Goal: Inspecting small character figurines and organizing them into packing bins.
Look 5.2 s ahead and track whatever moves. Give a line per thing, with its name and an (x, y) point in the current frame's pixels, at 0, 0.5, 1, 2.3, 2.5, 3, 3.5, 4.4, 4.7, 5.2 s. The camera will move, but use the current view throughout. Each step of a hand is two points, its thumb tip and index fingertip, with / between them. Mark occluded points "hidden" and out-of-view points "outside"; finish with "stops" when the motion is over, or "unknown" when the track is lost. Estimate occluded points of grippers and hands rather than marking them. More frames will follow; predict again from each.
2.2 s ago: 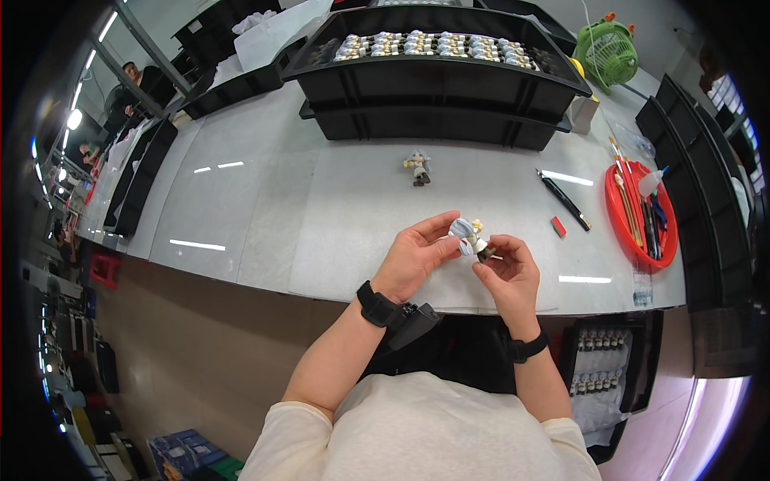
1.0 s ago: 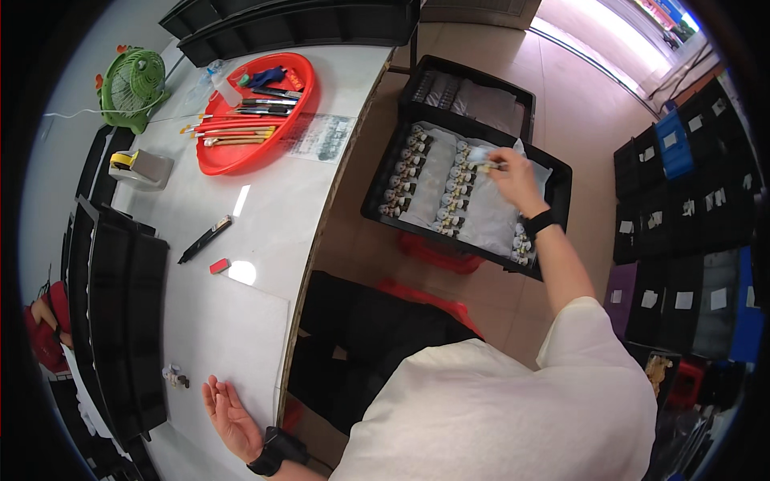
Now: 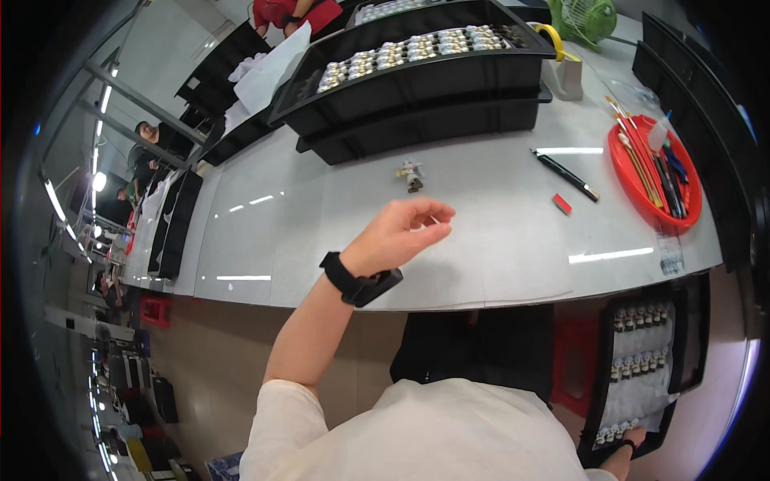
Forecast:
blue-haired character figurine: (410, 176) (390, 174) (433, 209) (452, 234) (457, 230) (463, 229) (460, 254) (660, 420) (638, 420) (642, 422)
left hand: (447, 229)/(451, 220) (390, 166)/(394, 156) (411, 198)/(424, 188) (427, 224)/(440, 212) (432, 228)/(442, 214) (436, 229)/(447, 216) (452, 261)/(455, 237) (408, 228)/(416, 216) (398, 225)/(405, 211) (393, 221)/(402, 208)
right hand: (632, 432)/(634, 431) (635, 315)/(638, 307) (459, 236)/(455, 231) (474, 258)/(478, 244) (475, 254)/(483, 236) (482, 252)/(491, 243) (478, 254)/(476, 242) (658, 422)/(664, 418) (635, 424)/(641, 419) (617, 438)/(615, 432)

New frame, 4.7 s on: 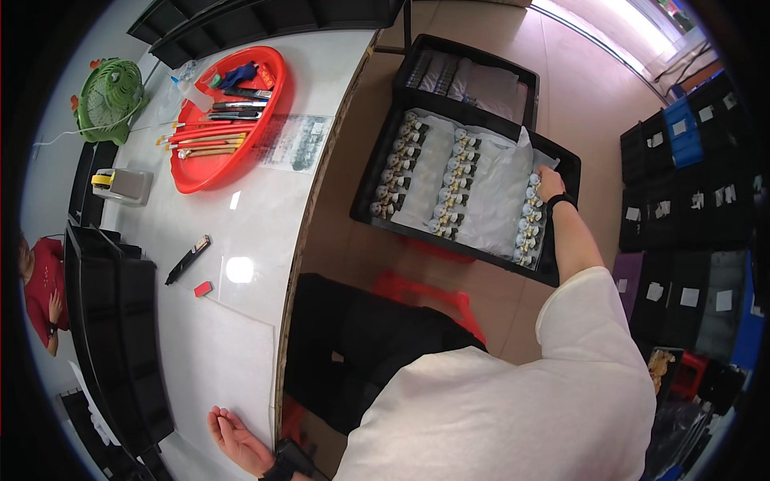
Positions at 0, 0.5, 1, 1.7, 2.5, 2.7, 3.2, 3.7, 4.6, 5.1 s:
left hand: (218, 422)/(210, 410) (215, 423)/(207, 410) (216, 423)/(208, 411) (221, 423)/(213, 412) (228, 410)/(223, 402) (231, 405)/(225, 397) (251, 463)/(236, 451) outside outside outside
right hand: (540, 183)/(537, 173) (542, 219)/(533, 220) (541, 225)/(529, 212) (547, 193)/(542, 181) (418, 158)/(405, 143) (345, 185)/(319, 164) (139, 376)/(103, 368) (91, 323)/(84, 318) (106, 307)/(105, 307) (106, 285)/(101, 280)

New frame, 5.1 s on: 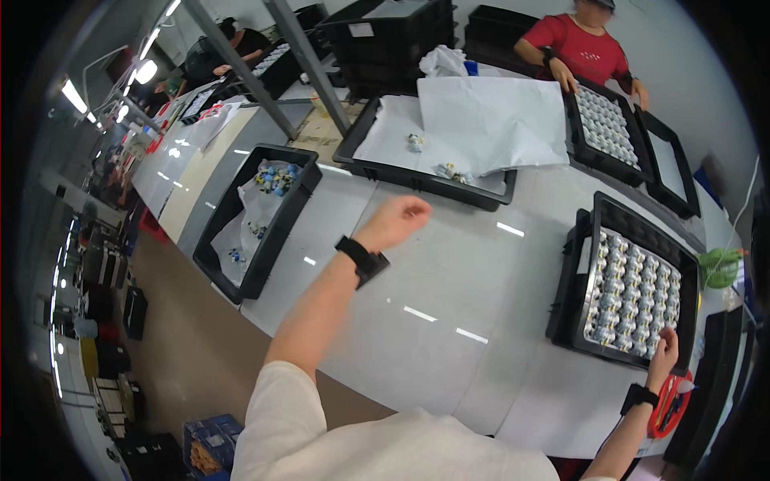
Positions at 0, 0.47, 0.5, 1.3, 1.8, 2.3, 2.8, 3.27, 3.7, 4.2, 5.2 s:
blue-haired character figurine: (415, 142) (416, 128) (416, 127) (417, 102) (536, 395) (576, 428) (588, 421) (599, 407) (599, 406) (602, 409) (593, 412)
left hand: (429, 217)/(430, 211) (383, 106)/(387, 100) (412, 116)/(416, 110) (424, 116)/(426, 112) (532, 405)/(545, 383) (581, 427)/(591, 428) (590, 412)/(598, 406) (604, 421)/(609, 408) (603, 413)/(607, 403) (603, 414)/(608, 404) (593, 420)/(597, 409)
right hand: (664, 342)/(667, 330) (644, 311)/(644, 310) (646, 319)/(646, 317) (650, 335)/(650, 332) (652, 331)/(652, 327) (591, 424)/(583, 417) (596, 427)/(595, 423) (600, 423)/(604, 415) (601, 425)/(606, 417) (598, 429)/(607, 420) (593, 430)/(605, 420)

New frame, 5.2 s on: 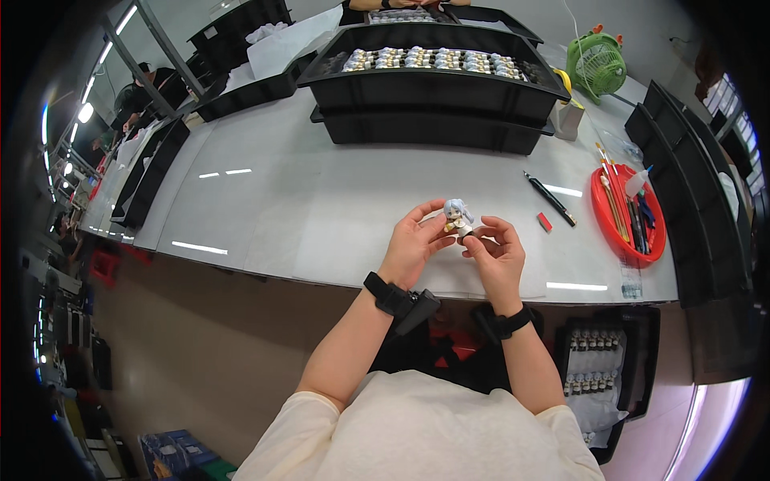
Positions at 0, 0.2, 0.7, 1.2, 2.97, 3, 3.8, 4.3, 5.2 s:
blue-haired character figurine: (460, 221) (458, 227) (464, 228) (463, 227) (590, 436) (591, 435) (601, 420) stops
pleated white liner sheet: (592, 404) (592, 404) (592, 404) (592, 404) (592, 404) (592, 404) (586, 434) (579, 439) (580, 438)
left hand: (441, 211)/(450, 203) (449, 214)/(454, 207) (444, 216)/(449, 208) (436, 212)/(450, 204) (513, 269)/(519, 267) (513, 269)/(519, 267) (516, 275)/(525, 272) stops
right hand: (468, 240)/(482, 220) (464, 243)/(485, 218) (464, 247)/(479, 226) (463, 248)/(478, 228) (587, 442)/(592, 440) (587, 441)/(594, 440) (572, 456)/(571, 461) (592, 439)/(602, 443) (573, 443)/(564, 450)

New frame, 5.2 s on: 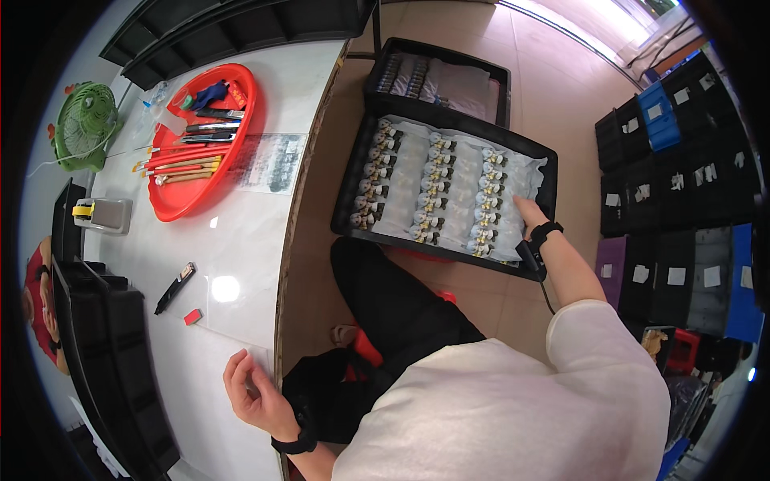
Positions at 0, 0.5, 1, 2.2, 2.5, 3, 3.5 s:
pleated white liner sheet: (508, 209) (506, 210) (454, 204) stops
left hand: (251, 369)/(248, 358) (256, 366)/(252, 356) (267, 364)/(262, 357) (266, 351)/(258, 345) (277, 358)/(272, 353) (269, 358)/(264, 353) (271, 358)/(265, 354)
right hand: (513, 197)/(519, 201) (516, 228)/(524, 231) (527, 174)/(531, 166) (517, 205)/(523, 220) (502, 196)/(507, 184) unknown

